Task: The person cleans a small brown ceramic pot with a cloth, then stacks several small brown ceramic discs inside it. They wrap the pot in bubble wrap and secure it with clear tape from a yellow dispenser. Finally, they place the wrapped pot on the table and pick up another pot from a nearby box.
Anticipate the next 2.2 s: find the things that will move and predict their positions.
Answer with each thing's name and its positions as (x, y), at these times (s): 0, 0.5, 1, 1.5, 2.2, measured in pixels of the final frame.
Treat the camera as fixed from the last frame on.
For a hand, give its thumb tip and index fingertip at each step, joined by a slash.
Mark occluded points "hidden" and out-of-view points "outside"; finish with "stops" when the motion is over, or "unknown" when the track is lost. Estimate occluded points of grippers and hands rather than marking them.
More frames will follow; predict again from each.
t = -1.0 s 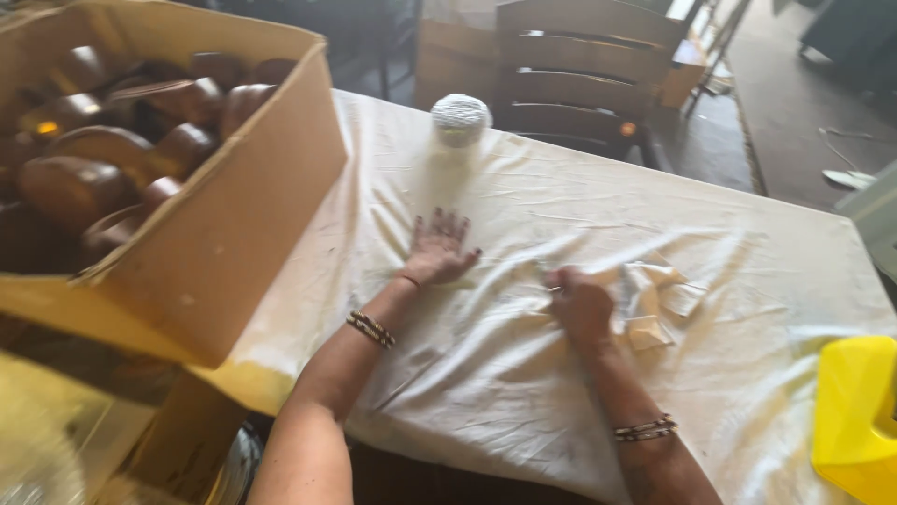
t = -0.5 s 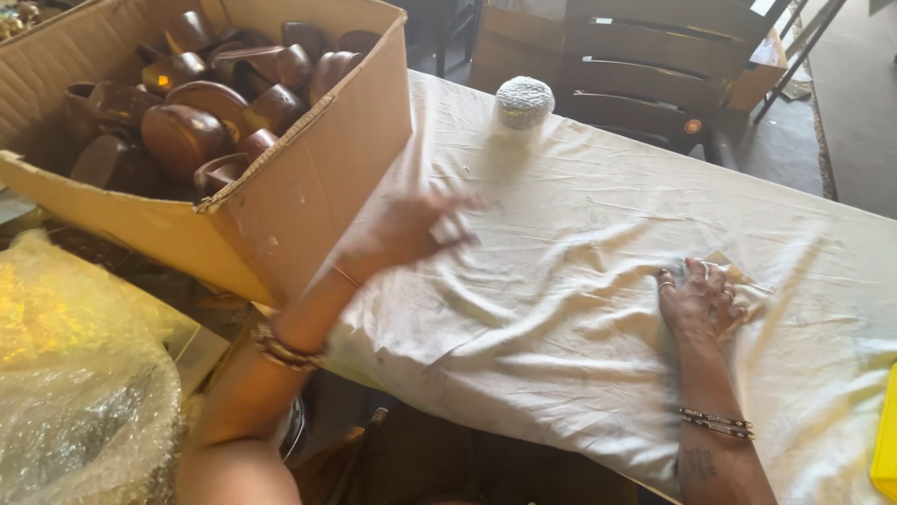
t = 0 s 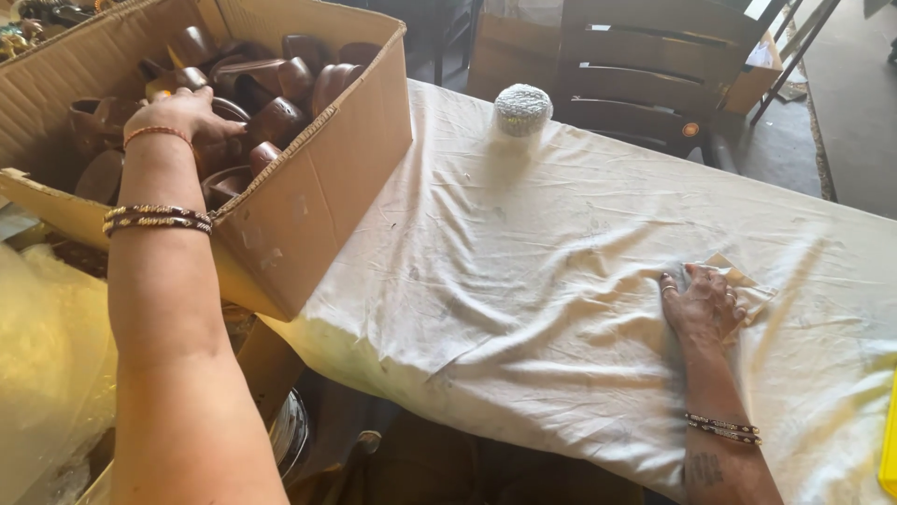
small brown ceramic pot: (200, 140) (198, 140) (200, 73) (415, 85) (615, 261)
left hand: (243, 133)/(211, 92) (244, 130)/(181, 84) (215, 71)/(185, 40) (405, 127)/(392, 70) (626, 298)/(615, 265)
right hand: (665, 279)/(691, 265) (663, 281)/(689, 266) (667, 277)/(705, 262) (693, 278)/(701, 268) (703, 292)/(713, 274)

